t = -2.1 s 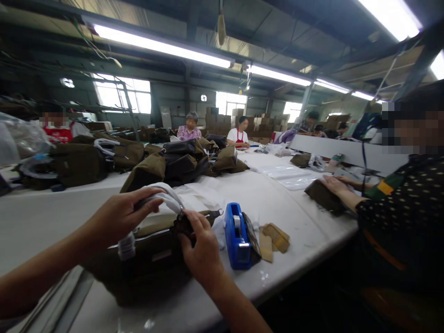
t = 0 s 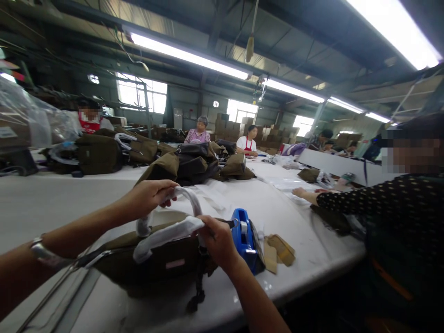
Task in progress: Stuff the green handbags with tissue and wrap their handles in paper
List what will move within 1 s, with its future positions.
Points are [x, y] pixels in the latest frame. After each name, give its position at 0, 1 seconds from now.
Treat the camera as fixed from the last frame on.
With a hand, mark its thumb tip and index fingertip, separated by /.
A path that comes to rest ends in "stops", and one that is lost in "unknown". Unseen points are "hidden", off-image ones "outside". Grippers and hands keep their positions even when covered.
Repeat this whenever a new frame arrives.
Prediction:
olive green handbag: [156, 259] [165, 262]
left hand: [180, 189]/[181, 191] [168, 227]/[175, 229]
right hand: [198, 225]/[190, 226] [201, 220]/[193, 240]

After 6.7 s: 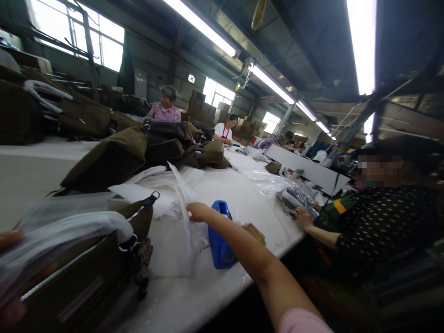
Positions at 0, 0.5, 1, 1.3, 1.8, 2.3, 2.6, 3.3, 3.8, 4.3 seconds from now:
serrated white paper strip: [182, 199] [187, 208] outside hidden outside [162, 293] [180, 254] outside [125, 282] [94, 319]
right hand: [186, 219]/[186, 213] [204, 194]/[205, 193] [152, 252]/[132, 226] [127, 269]/[134, 242] outside outside [213, 247]/[205, 241] [69, 304]/[70, 300] [174, 229]/[165, 223] [126, 295]/[100, 293]

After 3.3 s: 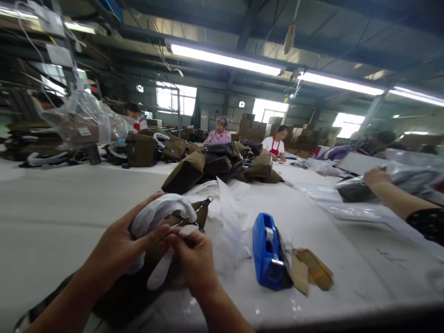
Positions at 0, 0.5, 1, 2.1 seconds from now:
olive green handbag: [142, 273] [148, 274] [154, 281] [130, 287]
serrated white paper strip: [169, 256] [187, 235] [174, 246] [133, 247]
left hand: [171, 221]/[160, 198] [179, 237]/[172, 227] [180, 233]/[175, 220] [153, 211]/[158, 216]
right hand: [166, 233]/[166, 236] [215, 213]/[211, 211] [187, 245]/[177, 235] [151, 225]/[148, 244]

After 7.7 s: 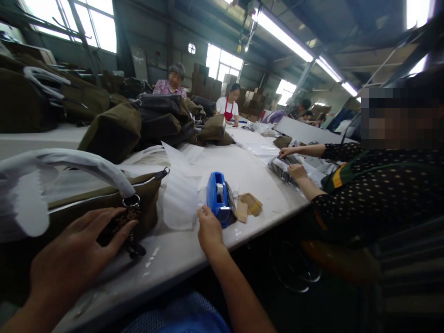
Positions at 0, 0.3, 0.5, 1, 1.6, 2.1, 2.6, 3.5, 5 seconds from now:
olive green handbag: hidden hidden hidden [76, 217] [58, 231] [71, 225] [61, 234] [52, 236] [43, 233]
right hand: [204, 220]/[195, 211] [196, 216]/[189, 218] [199, 216]/[191, 216] [191, 219]/[179, 209] [191, 222]/[183, 222] [196, 225]/[186, 227] [140, 241]/[141, 244] [149, 231]/[145, 234] [169, 212]/[171, 213]

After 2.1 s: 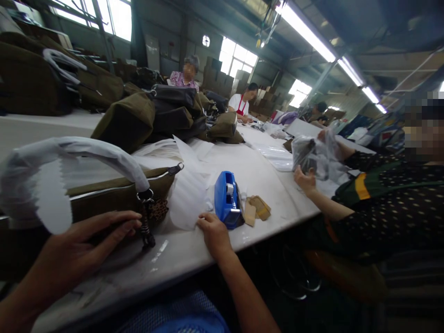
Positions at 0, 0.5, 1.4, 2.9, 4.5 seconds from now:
olive green handbag: [87, 215] [78, 223] [68, 225] [61, 221] [62, 227]
left hand: [136, 232]/[135, 218] [149, 242]/[157, 232] [147, 232]/[148, 234] [129, 206]/[129, 207] [131, 203]/[123, 193]
right hand: [204, 224]/[194, 224] [157, 241]/[157, 243] [161, 227]/[157, 230] [183, 210]/[185, 211] [188, 203]/[185, 200]

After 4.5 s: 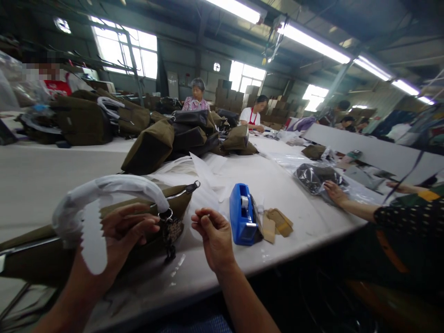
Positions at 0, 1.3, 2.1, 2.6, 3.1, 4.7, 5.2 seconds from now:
olive green handbag: [104, 236] [93, 245] [93, 247] [99, 230] [114, 209] [112, 230] [104, 235]
left hand: [154, 215]/[148, 207] [168, 226]/[169, 211] [170, 228]/[167, 213] [163, 221]/[164, 208] [163, 214]/[167, 204] [162, 239]/[166, 228] [171, 236]/[169, 224]
right hand: [202, 216]/[200, 213] [179, 228]/[168, 224] [175, 229]/[169, 225] [181, 219]/[177, 220] [175, 219]/[170, 216] [188, 228]/[185, 215] [174, 228]/[174, 228]

